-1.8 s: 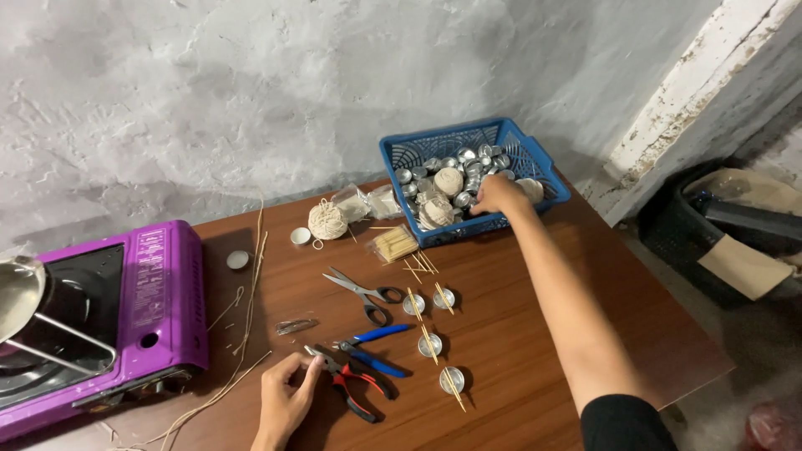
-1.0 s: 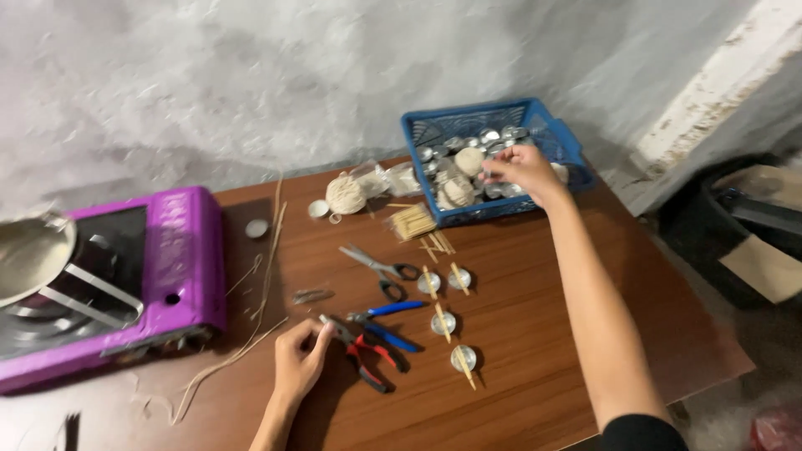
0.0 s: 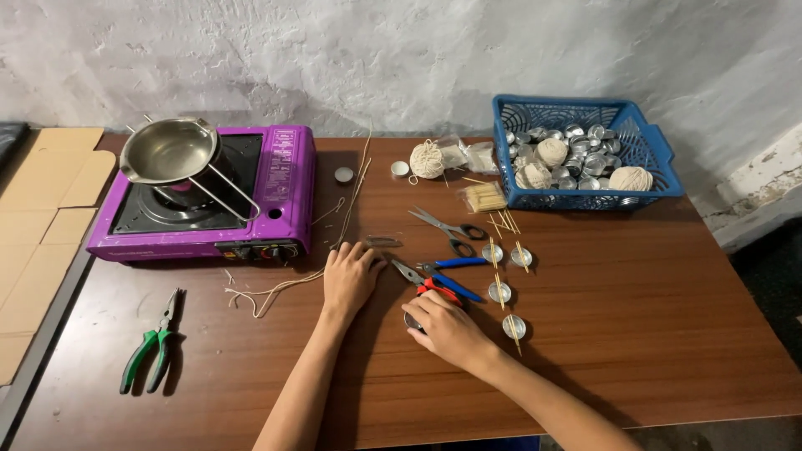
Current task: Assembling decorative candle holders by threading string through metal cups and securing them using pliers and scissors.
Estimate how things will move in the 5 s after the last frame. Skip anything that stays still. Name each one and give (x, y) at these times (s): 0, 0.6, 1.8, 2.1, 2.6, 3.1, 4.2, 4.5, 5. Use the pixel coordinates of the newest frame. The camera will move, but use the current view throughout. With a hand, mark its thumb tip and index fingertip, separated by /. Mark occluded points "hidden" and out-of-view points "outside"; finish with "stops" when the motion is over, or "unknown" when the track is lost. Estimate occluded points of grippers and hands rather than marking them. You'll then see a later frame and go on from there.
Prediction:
blue-handled wire cutters: (442, 273) (442, 273) (442, 273) (442, 273) (445, 275) (447, 271) (432, 289) stops
left hand: (385, 265)/(376, 260) (364, 260)/(356, 261) (418, 289)/(416, 282) (410, 279)/(406, 273) (402, 275)/(400, 262) (402, 272)/(399, 260) (400, 272)/(400, 266) (402, 274)/(403, 267) (406, 277)/(407, 268)
right hand: (411, 331)/(407, 310) (413, 334)/(410, 302) (428, 280)/(429, 268) (473, 253)/(472, 244) (459, 291)/(460, 273) (463, 291)/(466, 279) (441, 289)/(453, 304) (435, 297)/(448, 312) (437, 296)/(439, 305)

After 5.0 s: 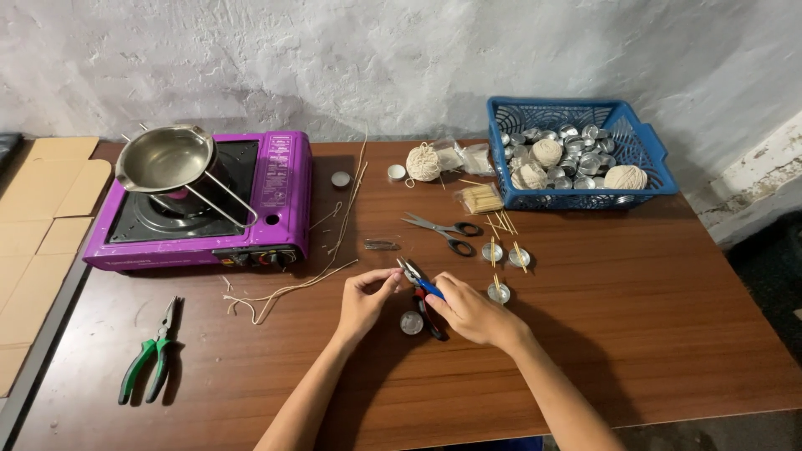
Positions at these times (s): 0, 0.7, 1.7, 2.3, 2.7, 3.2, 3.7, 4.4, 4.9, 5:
small empty metal cup: (411, 323) (411, 323) (411, 323) (411, 323) (411, 323) (411, 323) (411, 323) (416, 340) (449, 379) (449, 379)
blue-handled wire cutters: (425, 284) (425, 286) (424, 284) (432, 277) (423, 289) (439, 266) (438, 267) (449, 262) stops
red and black pliers: (422, 299) (422, 299) (422, 299) (422, 299) (422, 299) (422, 299) (422, 299) (421, 291) (424, 272) (424, 274)
left hand: (401, 276)/(402, 268) (400, 275)/(401, 269) (400, 272)/(401, 265) (386, 273)/(377, 269) (401, 267)/(403, 264) (369, 250)/(366, 246) (380, 261)/(377, 257) stops
right hand: (432, 294)/(434, 303) (423, 296)/(424, 287) (422, 292)/(430, 296) (430, 286)/(444, 270) (421, 300)/(433, 281) (439, 282)/(444, 263) (436, 279)/(447, 255) (427, 324)/(427, 289) (427, 302)/(427, 276) (425, 341)/(420, 314)

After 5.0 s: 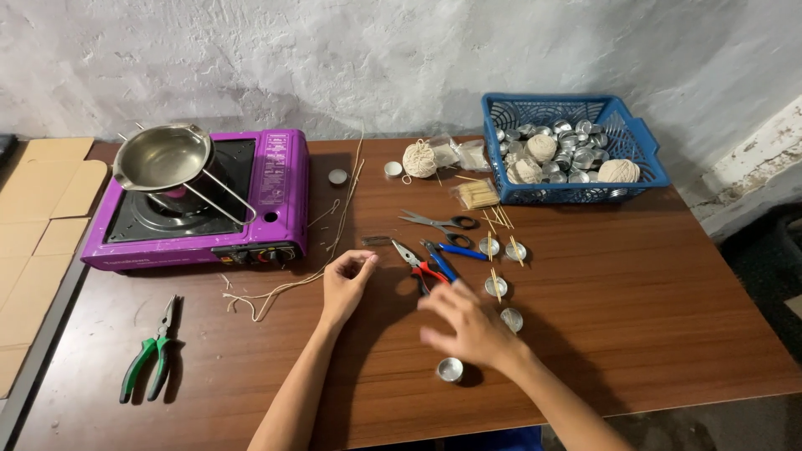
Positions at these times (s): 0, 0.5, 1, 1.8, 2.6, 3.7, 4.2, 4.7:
small empty metal cup: (450, 370) (411, 336) (403, 319) stops
right hand: (423, 335)/(418, 308) (406, 351)/(398, 329) (447, 208)/(452, 204) (458, 189)/(460, 200) (449, 183)/(451, 190) (455, 177)/(459, 176) (452, 186)/(455, 185) (453, 186)/(449, 172)

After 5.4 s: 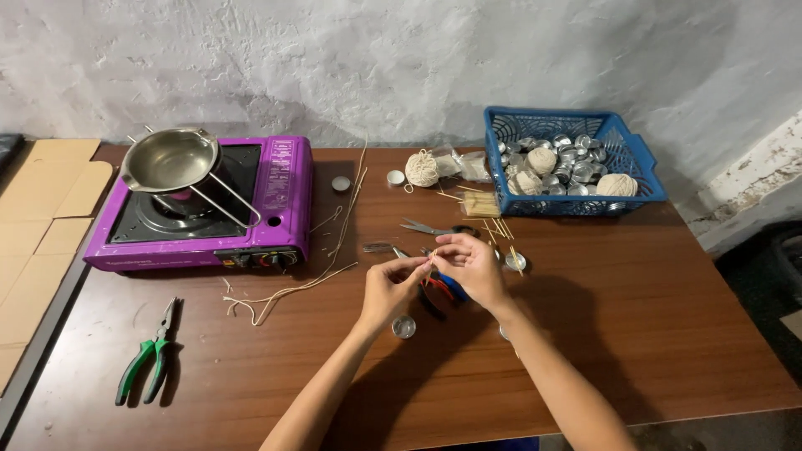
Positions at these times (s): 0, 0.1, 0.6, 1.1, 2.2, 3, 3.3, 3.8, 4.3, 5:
pair of wooden toothpicks: (431, 256) (433, 260) (434, 268) (431, 271) (426, 270) (427, 274) (427, 272) (428, 271) (399, 302) (399, 307)
left hand: (435, 267)/(431, 257) (436, 268)/(432, 258) (436, 276)/(435, 266) (432, 274)/(429, 267) (428, 275)/(424, 269) (430, 278)/(425, 271) (428, 277)/(423, 270) (431, 276)/(427, 269) (373, 308)/(370, 301) (346, 268)/(340, 264)
right hand: (432, 261)/(437, 238) (435, 262)/(440, 241) (433, 267)/(434, 259) (428, 278)/(429, 263) (427, 279)/(424, 268) (429, 278)/(425, 272) (426, 284)/(423, 271) (427, 280)/(424, 270) (406, 306)/(400, 308) (457, 250)/(453, 232)

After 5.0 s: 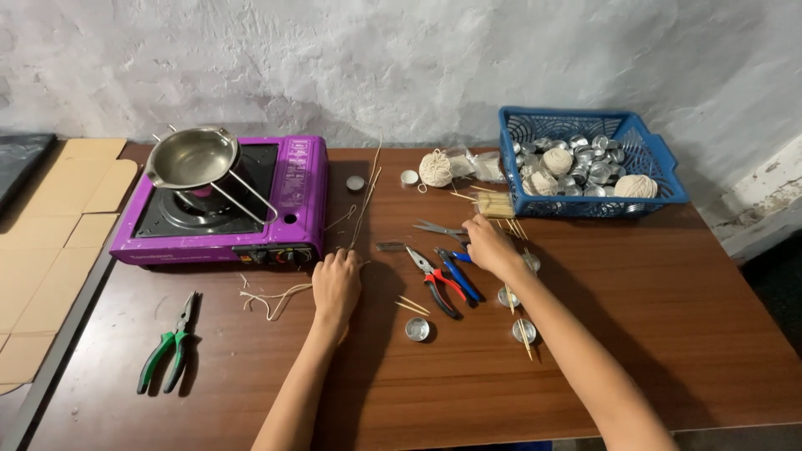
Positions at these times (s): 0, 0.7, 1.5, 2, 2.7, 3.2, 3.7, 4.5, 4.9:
black-handled scissors: (454, 232) (444, 230) (397, 277) (402, 275) (452, 223) stops
long piece of cream string: (296, 288) (301, 284) (310, 283) (311, 280) (301, 282) (266, 303) stops
bunch of metal paper clips: (391, 246) (391, 246) (391, 246) (391, 246) (391, 246) (391, 246) (391, 246) (385, 245) (363, 259)
left hand: (358, 266)/(352, 262) (363, 256)/(354, 242) (377, 265)/(364, 262) (383, 267)/(368, 267) (382, 269)/(376, 268) (387, 314)/(385, 304) (387, 304)/(380, 299) (372, 294)/(364, 286) (347, 261)/(347, 257)
right hand: (469, 250)/(465, 232) (440, 258)/(441, 243) (396, 300)/(411, 300) (406, 301)/(408, 294) (464, 242)/(467, 221) (414, 308)/(416, 300) (417, 297)/(419, 297) (393, 248)/(392, 239) (374, 249)/(383, 253)

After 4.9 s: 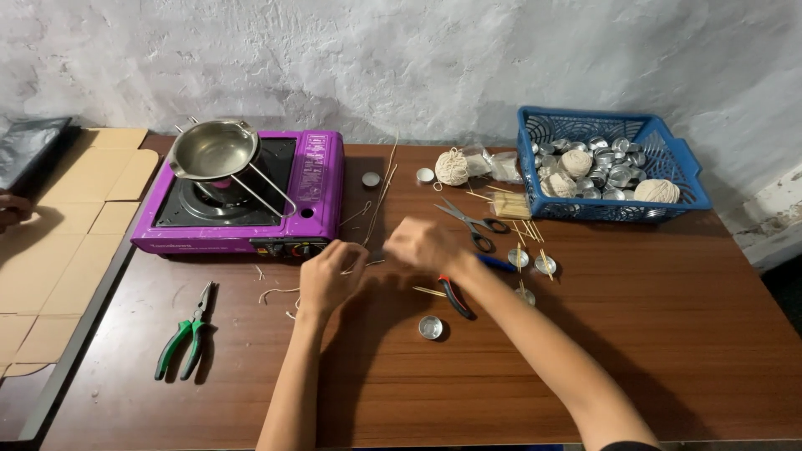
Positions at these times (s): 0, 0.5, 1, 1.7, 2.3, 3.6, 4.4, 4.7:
pair of wooden toothpicks: (430, 291) (430, 291) (430, 291) (430, 291) (430, 291) (419, 287) (417, 264) (420, 268)
bunch of metal paper clips: (380, 254) (356, 338) (356, 338) (356, 338) (356, 338) (356, 338) (356, 338) hidden
left hand: (363, 256)/(364, 252) (355, 253)/(354, 248) (359, 254)/(357, 251) (353, 248)/(351, 244) (374, 258)/(372, 247) (388, 259)/(388, 256) (414, 271)/(414, 264) (415, 270)/(412, 265)
right hand: (390, 245)/(399, 250) (388, 295)/(360, 296) (412, 259)/(418, 259) (367, 298)/(368, 303) (396, 254)/(399, 253) (431, 292)/(434, 283) (421, 277)/(424, 273) (422, 278)/(422, 276)

